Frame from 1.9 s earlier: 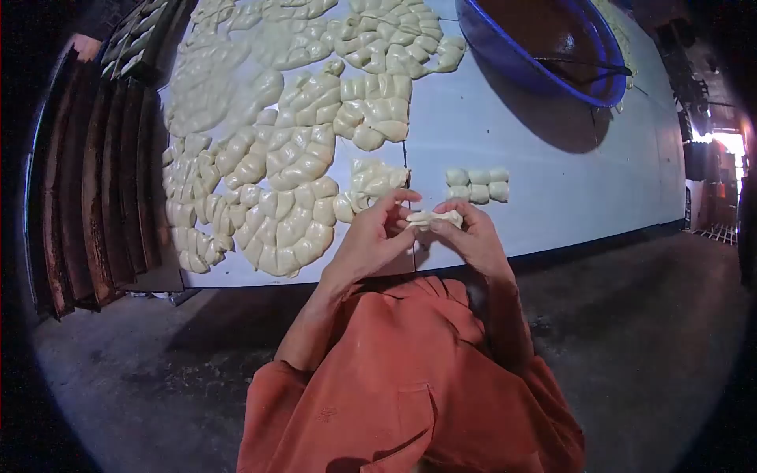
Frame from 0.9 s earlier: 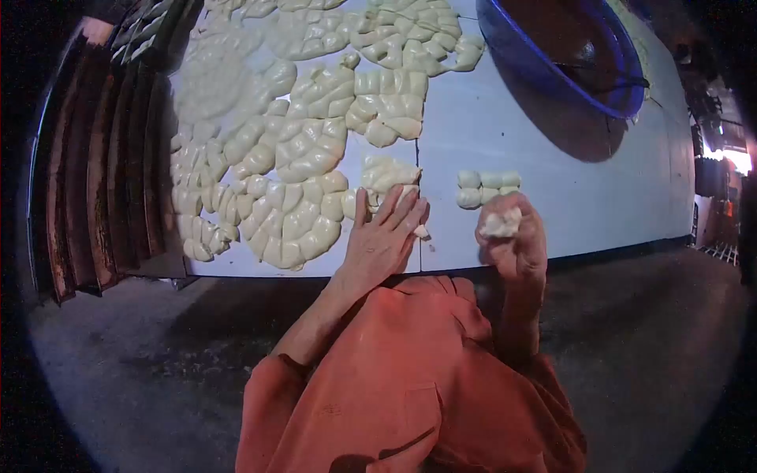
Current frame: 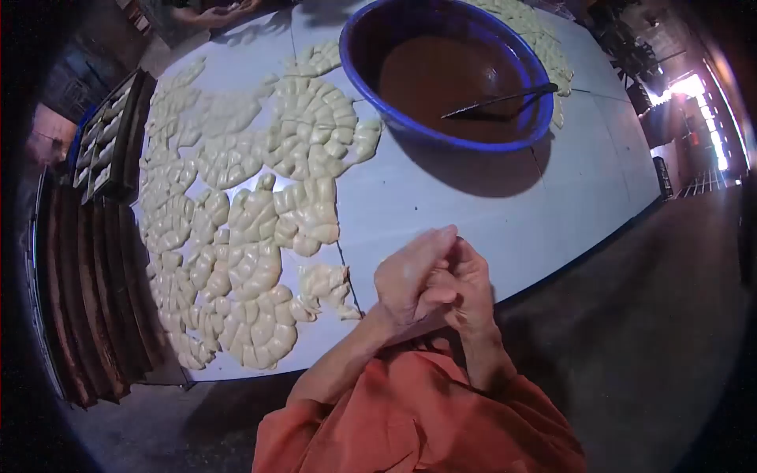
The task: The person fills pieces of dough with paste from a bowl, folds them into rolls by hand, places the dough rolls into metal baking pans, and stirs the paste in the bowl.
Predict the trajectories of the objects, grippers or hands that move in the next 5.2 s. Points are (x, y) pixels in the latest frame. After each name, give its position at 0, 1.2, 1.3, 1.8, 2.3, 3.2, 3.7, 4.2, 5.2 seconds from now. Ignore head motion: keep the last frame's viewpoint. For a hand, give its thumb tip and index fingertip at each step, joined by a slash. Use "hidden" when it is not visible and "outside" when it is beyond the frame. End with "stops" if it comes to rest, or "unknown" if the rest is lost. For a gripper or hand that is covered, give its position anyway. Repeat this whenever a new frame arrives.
pale dough piece: hidden (455, 137) (448, 168) (410, 212) (414, 226) (475, 251) (457, 259) stops
pale dough piece: hidden hidden hidden hidden hidden hidden hidden (334, 312) (316, 319)
left hand: (460, 287)/(439, 225) (432, 179)/(438, 170) (426, 174)/(446, 166) (406, 226)/(405, 213) (411, 238)/(413, 223) (411, 236)/(407, 219) (261, 280)/(259, 268) (279, 292)/(274, 285) (299, 331)/(289, 324)
right hand: (431, 263)/(431, 244) (454, 97)/(448, 102) (450, 129)/(443, 133) (412, 237)/(410, 214) (415, 253)/(410, 229) (477, 258)/(477, 245) (451, 257)/(451, 246) (331, 286)/(329, 261) (329, 328)/(322, 305)

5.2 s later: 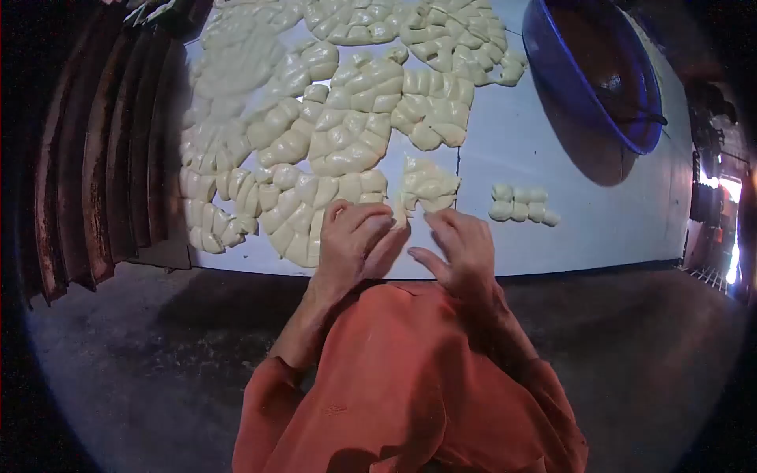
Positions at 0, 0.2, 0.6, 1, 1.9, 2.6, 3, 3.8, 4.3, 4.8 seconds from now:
pale dough piece: (420, 225) (415, 225) (460, 211) (436, 214) (466, 202) (586, 195) (587, 94) (596, 149) (553, 148) (582, 168)
left hand: (394, 233)/(388, 221) (406, 251)/(400, 223) (426, 221)/(425, 207) (429, 216)/(420, 197) (471, 208)/(461, 188) (592, 218)/(571, 138) (554, 180)/(549, 156) (582, 141)/(586, 139) (557, 147)/(551, 137) (586, 172)/(579, 161)
right hand: (430, 239)/(437, 211) (399, 234)/(396, 211) (440, 215)/(448, 196) (438, 207)/(433, 196) (474, 200)/(466, 177) (612, 174)/(604, 170) (590, 93)/(588, 91) (615, 130)/(608, 125) (556, 159)/(557, 145) (574, 182)/(582, 166)

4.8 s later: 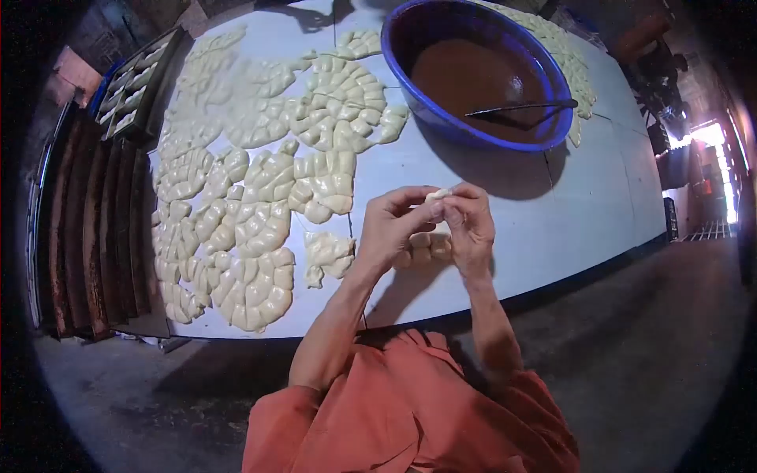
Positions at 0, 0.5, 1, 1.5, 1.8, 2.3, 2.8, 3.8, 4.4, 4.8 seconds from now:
pale dough piece: (457, 252) (457, 252) (457, 252) (457, 252) (439, 255) hidden hidden hidden hidden hidden
pale dough piece: (439, 196) (453, 222) (461, 239) (462, 238) hidden hidden hidden hidden hidden hidden
cluster of dough rolls: (421, 250) (421, 250) (421, 250) (421, 250) (421, 250) (407, 255) (83, 268) (52, 149) (54, 142) hidden
left hand: (436, 199)/(438, 190) (451, 215)/(451, 211) (450, 252)/(451, 212) (418, 259)/(435, 199) (408, 269)/(413, 223) (366, 274)/(366, 261) (69, 305)/(67, 293) (46, 158)/(53, 144) unknown
right hand: (436, 212)/(438, 194) (453, 213)/(461, 201) (469, 243)/(468, 226) (459, 270)/(470, 218) (427, 271)/(426, 224) (401, 269)/(402, 248) (85, 296)/(73, 270) (52, 144)/(58, 134) unknown

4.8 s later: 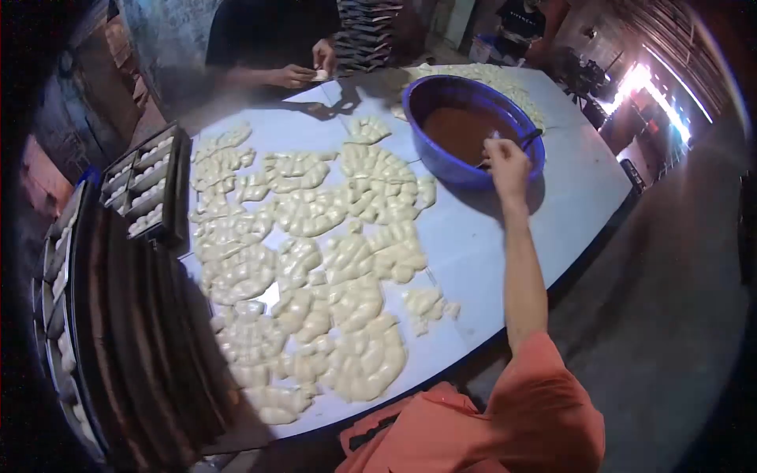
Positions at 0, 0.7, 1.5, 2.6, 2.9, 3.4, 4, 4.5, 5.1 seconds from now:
dark long-handled ladle: (520, 144) (526, 143) (450, 86) (502, 113) (512, 124) (518, 124) (495, 104) (505, 115) (542, 141)
right hand: (488, 137)/(487, 140) (548, 120)/(542, 118) (446, 35)/(436, 51) (495, 77)/(496, 87) (528, 89)/(524, 112) (536, 82)/(533, 104) (479, 93)/(482, 112) (508, 82)/(504, 100) (562, 111)/(552, 128)

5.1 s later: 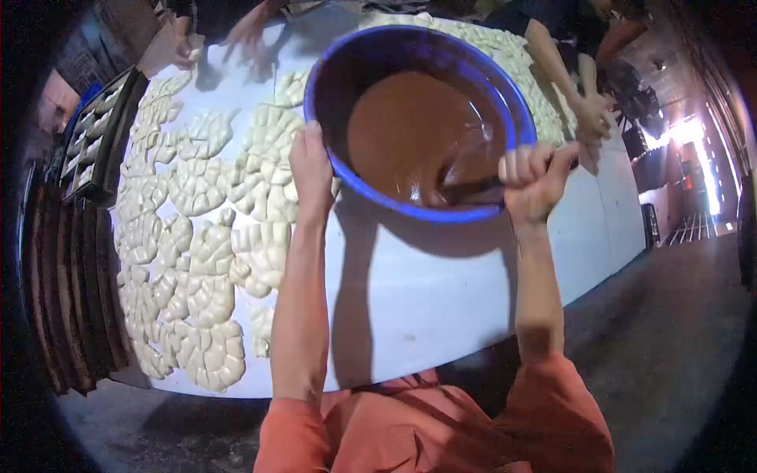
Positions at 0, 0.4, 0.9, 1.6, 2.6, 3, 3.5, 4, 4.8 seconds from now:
dark long-handled ladle: (494, 184) (513, 186) (419, 222) stops
pale dough piece: hidden hidden (276, 323) (276, 323) (295, 328) (292, 323) (288, 315) (312, 323) (508, 181)
left hand: (310, 119)/(324, 137) (231, 211)/(238, 212) (194, 314)/(197, 314) (220, 332)/(217, 326) (263, 327)/(261, 309) (258, 317)/(263, 308) (262, 327)/(252, 285) (281, 325)/(286, 320) (287, 334)/(280, 298)
right hand: (581, 135)/(550, 156) (593, 153)/(573, 163) (335, 306)/(338, 299) (277, 347)/(291, 332) (286, 333)/(291, 326) (293, 328)/(286, 311) (284, 323)/(289, 311) (294, 331)/(297, 326) (498, 166)/(509, 139)

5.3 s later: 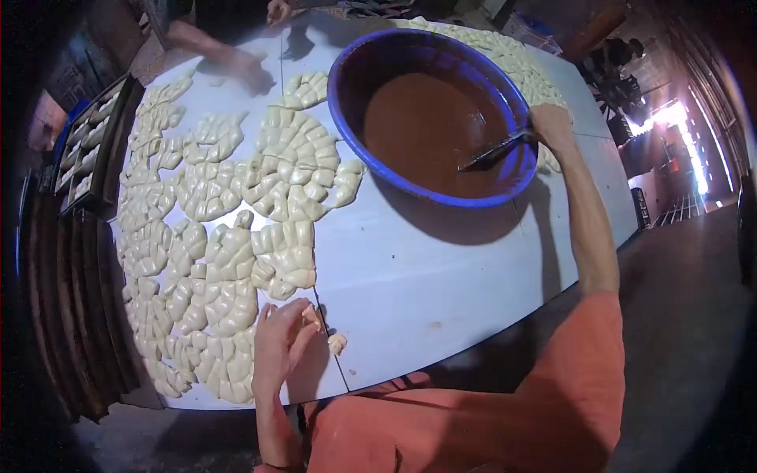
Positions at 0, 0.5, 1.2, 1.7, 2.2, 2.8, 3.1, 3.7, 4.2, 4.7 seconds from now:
dark long-handled ladle: (506, 144) (522, 152) stops
pale dough piece: (523, 177) (528, 186) (374, 294) (394, 285) (440, 181) (422, 174) (451, 176) (385, 260) (372, 265) (374, 277)
left hand: (315, 325)/(305, 302) (337, 320)/(327, 289) (365, 306)/(367, 294) (377, 279)/(346, 236) (426, 274)/(401, 233) (378, 276)/(375, 259) (404, 254)/(405, 241) (361, 256)/(369, 250) (365, 251)/(366, 240) (360, 272)/(373, 258)
right hand: (534, 116)/(539, 119) (534, 170)/(519, 166) (373, 288)/(374, 281) (392, 277)/(398, 259) (452, 162)/(449, 160) (425, 176)/(424, 174) (448, 148)/(442, 151) (390, 281)/(396, 239) (374, 263)/(371, 249) (371, 276)/(380, 259)

